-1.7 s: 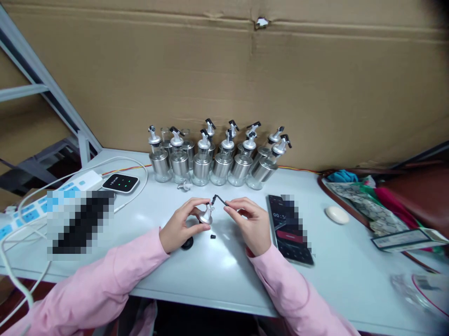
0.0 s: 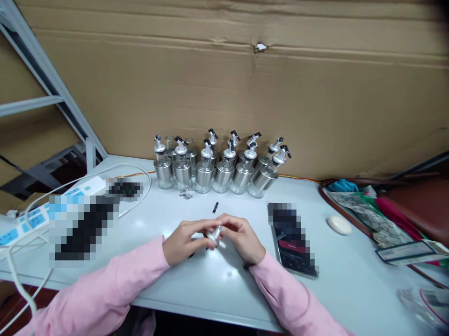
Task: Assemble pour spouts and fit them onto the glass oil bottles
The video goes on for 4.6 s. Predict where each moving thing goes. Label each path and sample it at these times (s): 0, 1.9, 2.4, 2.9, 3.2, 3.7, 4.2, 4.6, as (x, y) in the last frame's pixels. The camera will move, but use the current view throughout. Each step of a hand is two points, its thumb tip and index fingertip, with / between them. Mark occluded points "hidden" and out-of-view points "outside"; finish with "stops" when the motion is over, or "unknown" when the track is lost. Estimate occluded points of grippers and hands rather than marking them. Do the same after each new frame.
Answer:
silver pour spout: (214, 235) (205, 214) (204, 215) (205, 215) (206, 216) (208, 222) (206, 219) (207, 217)
black spout lever: hidden hidden hidden hidden (198, 260) (214, 214) (212, 215) (210, 220)
left hand: (216, 244)/(221, 222) (209, 223)/(209, 204) (210, 226)/(206, 207) (211, 225)/(207, 206) (211, 226)/(206, 207) (213, 234)/(211, 212) (211, 229)/(209, 208) (207, 226)/(208, 212)

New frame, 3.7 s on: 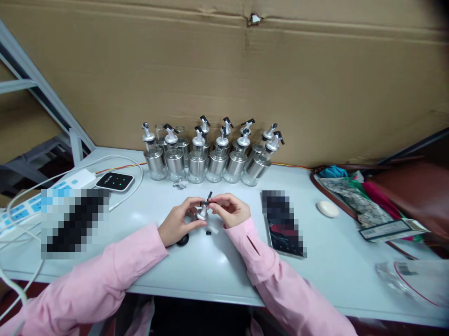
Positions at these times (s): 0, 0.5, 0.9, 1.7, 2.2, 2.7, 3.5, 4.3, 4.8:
left hand: (206, 222)/(205, 202) (204, 218)/(202, 198) (200, 215)/(201, 201) (203, 218)/(203, 195) (203, 222)/(204, 198) (203, 222)/(207, 199) (203, 224)/(207, 201) (204, 229)/(209, 205) (204, 220)/(202, 189)
right hand: (209, 204)/(211, 200) (211, 207)/(205, 207) (209, 210)/(204, 209) (209, 207)/(208, 204) (209, 205)/(204, 202) (211, 209)/(203, 205) (211, 213)/(201, 206) (210, 217)/(202, 209) (211, 207)/(205, 201)

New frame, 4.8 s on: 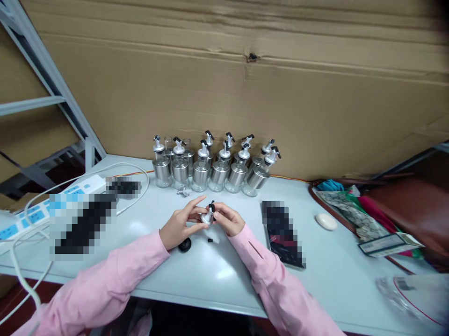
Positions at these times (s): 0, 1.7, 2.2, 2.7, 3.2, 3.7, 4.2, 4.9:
silver pour spout: (208, 217) (219, 207) (230, 201) (214, 185) (199, 183) (197, 193) (173, 146) (182, 147)
black spout lever: (212, 207) (224, 200) (238, 196) (224, 180) (202, 178) (199, 188) (169, 134) (181, 141)
glass oil bottle with steel sleeve: (189, 160) hidden (203, 199) (196, 210) (195, 211) (195, 217) (183, 180) (183, 172)
right hand: (214, 213)/(208, 208) (224, 204)/(222, 199) (237, 200)/(236, 190) (218, 191)/(221, 168) (201, 186)/(196, 164) (201, 192)/(191, 171) (232, 198)/(251, 174) (233, 199)/(236, 183)

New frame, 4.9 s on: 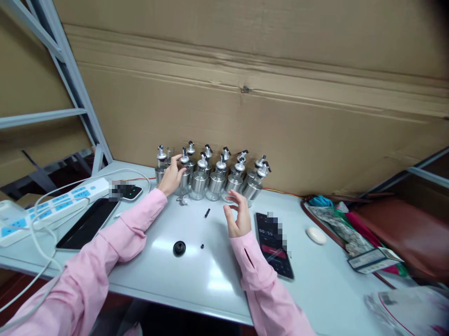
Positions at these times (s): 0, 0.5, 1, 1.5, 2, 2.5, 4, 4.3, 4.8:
silver pour spout: (182, 201) (182, 201) (182, 199) (189, 205) (198, 215) (197, 221) (198, 224) (200, 221) (201, 220)
small black spout tip: (202, 246) (202, 246) (202, 246) (201, 245) (206, 215) (204, 218) (204, 219) (205, 216) (203, 212)
left hand: (184, 168)/(182, 155) (180, 179)/(179, 163) (186, 204)/(185, 197) (185, 208)/(188, 207) (192, 217)/(197, 221) (192, 218)/(198, 221) (192, 221)/(197, 223) (193, 219)/(199, 220) (193, 223)/(204, 224)
right hand: (227, 205)/(230, 191) (218, 210)/(213, 207) (186, 255)/(189, 239) (204, 248)/(201, 245) (208, 219)/(204, 218) (208, 218)/(205, 218) (201, 229)/(206, 219) (202, 224)/(206, 217) (204, 221)/(204, 216)

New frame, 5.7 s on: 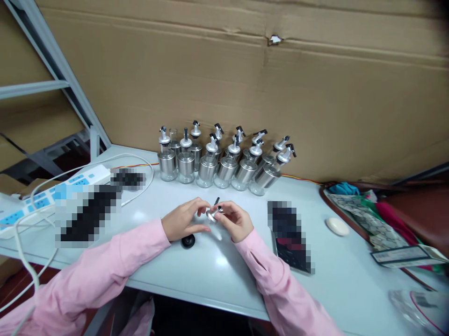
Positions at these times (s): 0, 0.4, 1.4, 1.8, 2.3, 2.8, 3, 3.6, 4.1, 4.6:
silver pour spout: (213, 214) (223, 206) (224, 202) (222, 206) (220, 206) (219, 210) (219, 211) (217, 212) (217, 210) (213, 209)
round black stopper: (188, 241) (189, 239) (205, 202) (209, 205) (209, 207) (209, 209) (209, 211) (209, 211) (210, 209) (212, 213)
left hand: (211, 229)/(209, 213) (189, 257)/(199, 244) (204, 208)/(201, 197) (204, 210)/(204, 204) (206, 213)/(203, 207) (205, 216)/(205, 209) (206, 217)/(205, 210) (205, 217)/(206, 212) (207, 210)/(207, 207) (212, 216)/(207, 208)
right hand: (215, 214)/(216, 207) (226, 204)/(224, 201) (229, 203)/(228, 194) (226, 206)/(224, 198) (222, 210)/(223, 200) (221, 212)/(222, 203) (222, 212)/(221, 204) (219, 214)/(218, 205) (219, 210)/(215, 200) (213, 219)/(213, 207)

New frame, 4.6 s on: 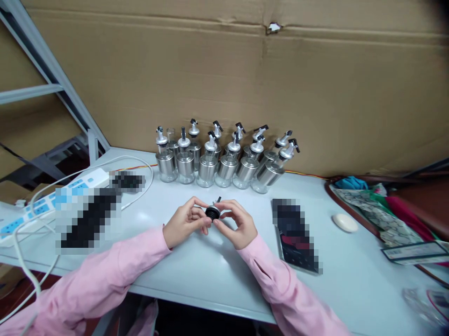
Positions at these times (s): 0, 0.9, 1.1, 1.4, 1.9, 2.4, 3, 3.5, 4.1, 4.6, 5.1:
silver pour spout: (213, 211) (209, 214) (209, 213) (209, 215) (208, 219) (206, 224) (207, 217) (209, 211) (210, 210) (206, 210) (202, 210)
round black stopper: (213, 215) (209, 220) (209, 218) (209, 220) (208, 225) (207, 230) (207, 224) (210, 220) (208, 219) (204, 218) (197, 215)
black spout lever: (219, 200) (219, 200) (219, 200) (219, 200) (219, 200) (219, 200) (219, 200) (219, 200) (219, 200) (215, 201) (211, 209)
left hand: (212, 218)/(207, 209) (207, 229)/(205, 225) (206, 227)/(204, 225) (205, 228)/(204, 226) (202, 232)/(197, 232) (200, 236)/(192, 237) (201, 228)/(200, 228) (206, 225)/(212, 215) (210, 225)/(214, 214) (211, 224)/(209, 214) (199, 218)/(203, 213)
right hand: (214, 221)/(213, 208) (212, 225)/(211, 212) (213, 225)/(211, 210) (214, 228)/(210, 214) (214, 235)/(206, 216) (214, 238)/(204, 224) (213, 231)/(205, 216) (214, 225)/(215, 214) (220, 219)/(215, 215) (218, 222)/(213, 211) (216, 222)/(208, 214)

